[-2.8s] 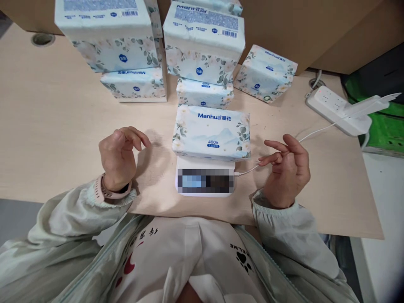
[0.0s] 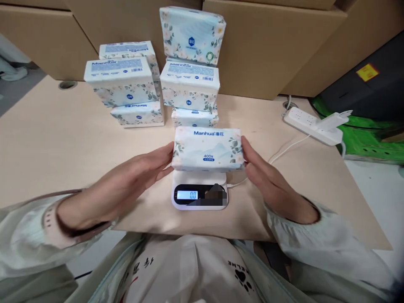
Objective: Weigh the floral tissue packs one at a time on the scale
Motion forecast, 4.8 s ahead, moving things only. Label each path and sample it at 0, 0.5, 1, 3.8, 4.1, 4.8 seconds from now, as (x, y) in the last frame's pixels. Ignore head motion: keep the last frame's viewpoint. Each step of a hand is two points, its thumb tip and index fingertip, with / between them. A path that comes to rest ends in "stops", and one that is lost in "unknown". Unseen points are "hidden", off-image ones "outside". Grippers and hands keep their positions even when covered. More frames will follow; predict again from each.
floral tissue pack: (208, 148) (251, 104) stops
floral tissue pack with barcode side up: (190, 85) (190, 85) (190, 85) (191, 85) (201, 105) (203, 147)
left hand: (178, 157)/(192, 153) (149, 149)/(158, 137) (145, 148)/(154, 149) unknown
right hand: (242, 167)/(240, 137) (268, 147)/(254, 140) (283, 149)/(253, 149) (221, 83)/(208, 85) (241, 128)/(226, 112) (264, 165)/(251, 161)

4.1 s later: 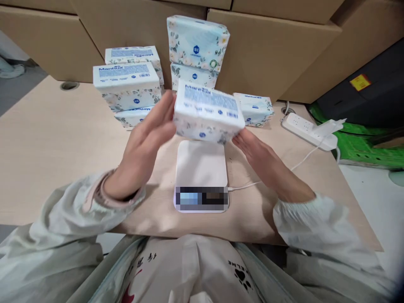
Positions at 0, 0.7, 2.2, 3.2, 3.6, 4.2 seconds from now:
floral tissue pack with barcode side up: (207, 112) (206, 151) stops
left hand: (175, 121)/(172, 95) (145, 153)/(152, 151) (146, 155)/(158, 156) (150, 157)/(158, 157) stops
right hand: (245, 135)/(230, 118) (266, 170)/(252, 166) (253, 171)/(250, 167) (250, 171)/(247, 168) stops

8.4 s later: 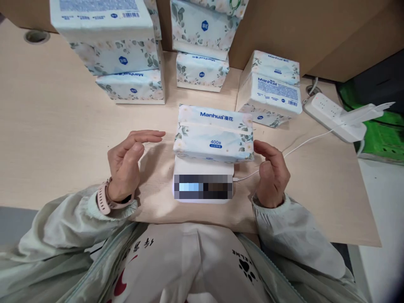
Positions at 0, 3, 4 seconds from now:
floral tissue pack: (215, 6) (217, 105) (212, 128)
left hand: (141, 139)/(159, 140) (176, 180)/(171, 112) (139, 144)/(142, 131)
right hand: (258, 163)/(255, 142) (248, 175)/(262, 121) (311, 173)/(291, 141)

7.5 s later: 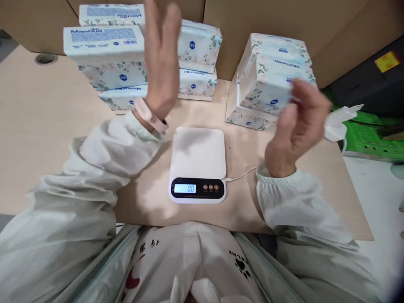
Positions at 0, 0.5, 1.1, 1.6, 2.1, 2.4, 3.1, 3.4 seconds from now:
floral tissue pack: (198, 46) (201, 63) (206, 88) (202, 138) stops

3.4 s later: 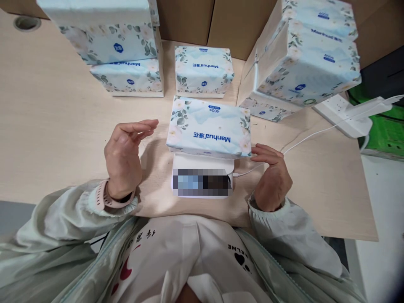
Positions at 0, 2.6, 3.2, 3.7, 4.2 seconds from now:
floral tissue pack: (204, 71) (201, 74) (215, 128) stops
left hand: (122, 134)/(145, 131) (175, 54)/(188, 66) (136, 135)/(149, 114) (140, 128)/(149, 118) (138, 131)/(143, 136)
right hand: (269, 168)/(248, 160) (226, 67)/(226, 62) (268, 173)/(291, 145) (280, 176)/(278, 152) (262, 163)/(262, 149)

